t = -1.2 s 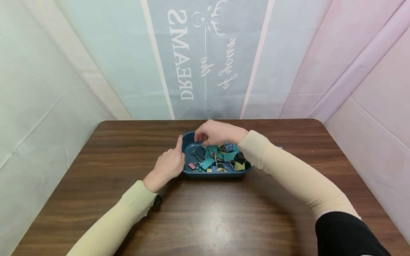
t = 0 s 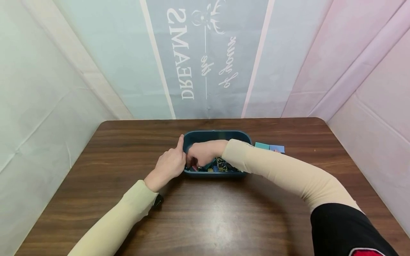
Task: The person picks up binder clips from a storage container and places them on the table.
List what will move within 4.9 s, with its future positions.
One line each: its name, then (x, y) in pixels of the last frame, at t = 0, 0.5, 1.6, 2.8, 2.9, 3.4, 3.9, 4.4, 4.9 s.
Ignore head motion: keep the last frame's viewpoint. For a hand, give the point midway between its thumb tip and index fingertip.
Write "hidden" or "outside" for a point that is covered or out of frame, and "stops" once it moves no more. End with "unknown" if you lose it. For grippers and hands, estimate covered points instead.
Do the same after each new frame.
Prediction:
small pink binder clip: (195, 168) (196, 168) (208, 153) (267, 159) (267, 159) (272, 163) stops
right hand: (195, 168) (197, 169) (214, 151) (272, 158) (272, 159) (271, 154) (257, 143) (224, 139) (198, 159)

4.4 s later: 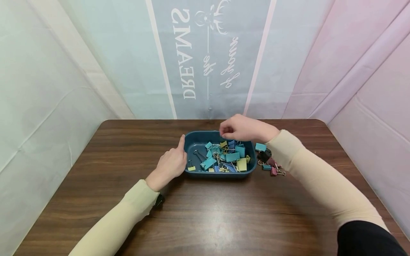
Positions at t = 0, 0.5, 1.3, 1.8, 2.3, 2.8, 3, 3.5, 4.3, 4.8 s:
small yellow binder clip: (192, 169) (192, 169) (191, 169) (196, 164) (210, 155) (240, 153) (253, 152) (267, 156) (268, 161) (268, 161)
right hand: (225, 138) (199, 158) (193, 170) (198, 168) (212, 160) (244, 155) (258, 156) (271, 157) (270, 154) (248, 141)

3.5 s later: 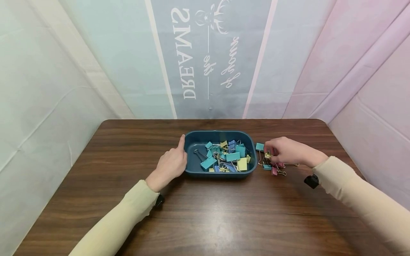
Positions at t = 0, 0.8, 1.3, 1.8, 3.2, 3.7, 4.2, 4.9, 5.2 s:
large teal binder clip: (208, 163) (208, 163) (208, 163) (208, 163) (206, 165) (206, 161) (213, 153) (233, 147) (252, 148)
right hand: (272, 157) (271, 154) (249, 141) (218, 148) (207, 167) (206, 164) (211, 159) (230, 153) (248, 151)

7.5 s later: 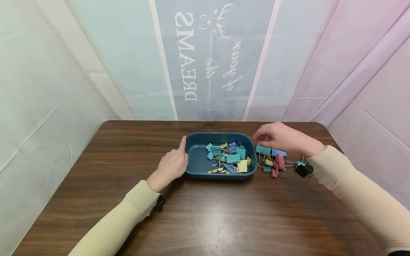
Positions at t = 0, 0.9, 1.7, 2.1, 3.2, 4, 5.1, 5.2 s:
medium yellow binder clip: (215, 171) (215, 171) (210, 171) (212, 170) (218, 156) (288, 158) (292, 170) (291, 173)
right hand: (260, 143) (212, 158) (212, 172) (212, 171) (221, 157) (293, 158) (304, 162) (300, 159)

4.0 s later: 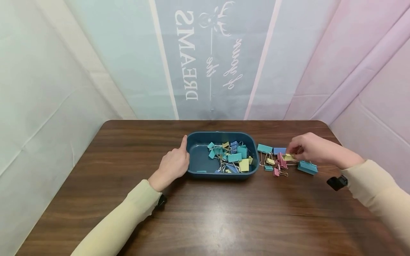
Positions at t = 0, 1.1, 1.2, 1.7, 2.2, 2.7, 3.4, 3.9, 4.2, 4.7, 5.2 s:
medium yellow binder clip: (290, 157) (294, 169) (293, 172) stops
small teal binder clip: (211, 146) (211, 146) (211, 146) (211, 146) (211, 146) (211, 146) (208, 144) (207, 142) (216, 137) (251, 140) (281, 148)
right hand: (295, 157) (306, 160) (302, 158) (263, 135) (222, 134) (210, 144) (210, 152) (207, 148) (215, 143) (251, 144) (280, 153)

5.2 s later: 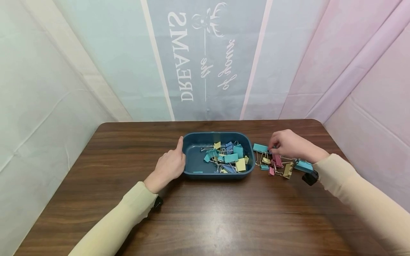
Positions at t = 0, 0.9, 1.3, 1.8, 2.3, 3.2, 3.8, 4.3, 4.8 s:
small teal binder clip: (276, 147) (281, 156) (281, 156) hidden hidden hidden hidden hidden hidden
teal binder clip with wire handles: (212, 154) (212, 154) (212, 154) (212, 154) (211, 152) (210, 150) (221, 141) (256, 141) (279, 148)
right hand: (275, 152) (277, 150) (250, 138) (217, 142) (211, 156) (211, 151) (223, 142) (259, 141) (283, 148)

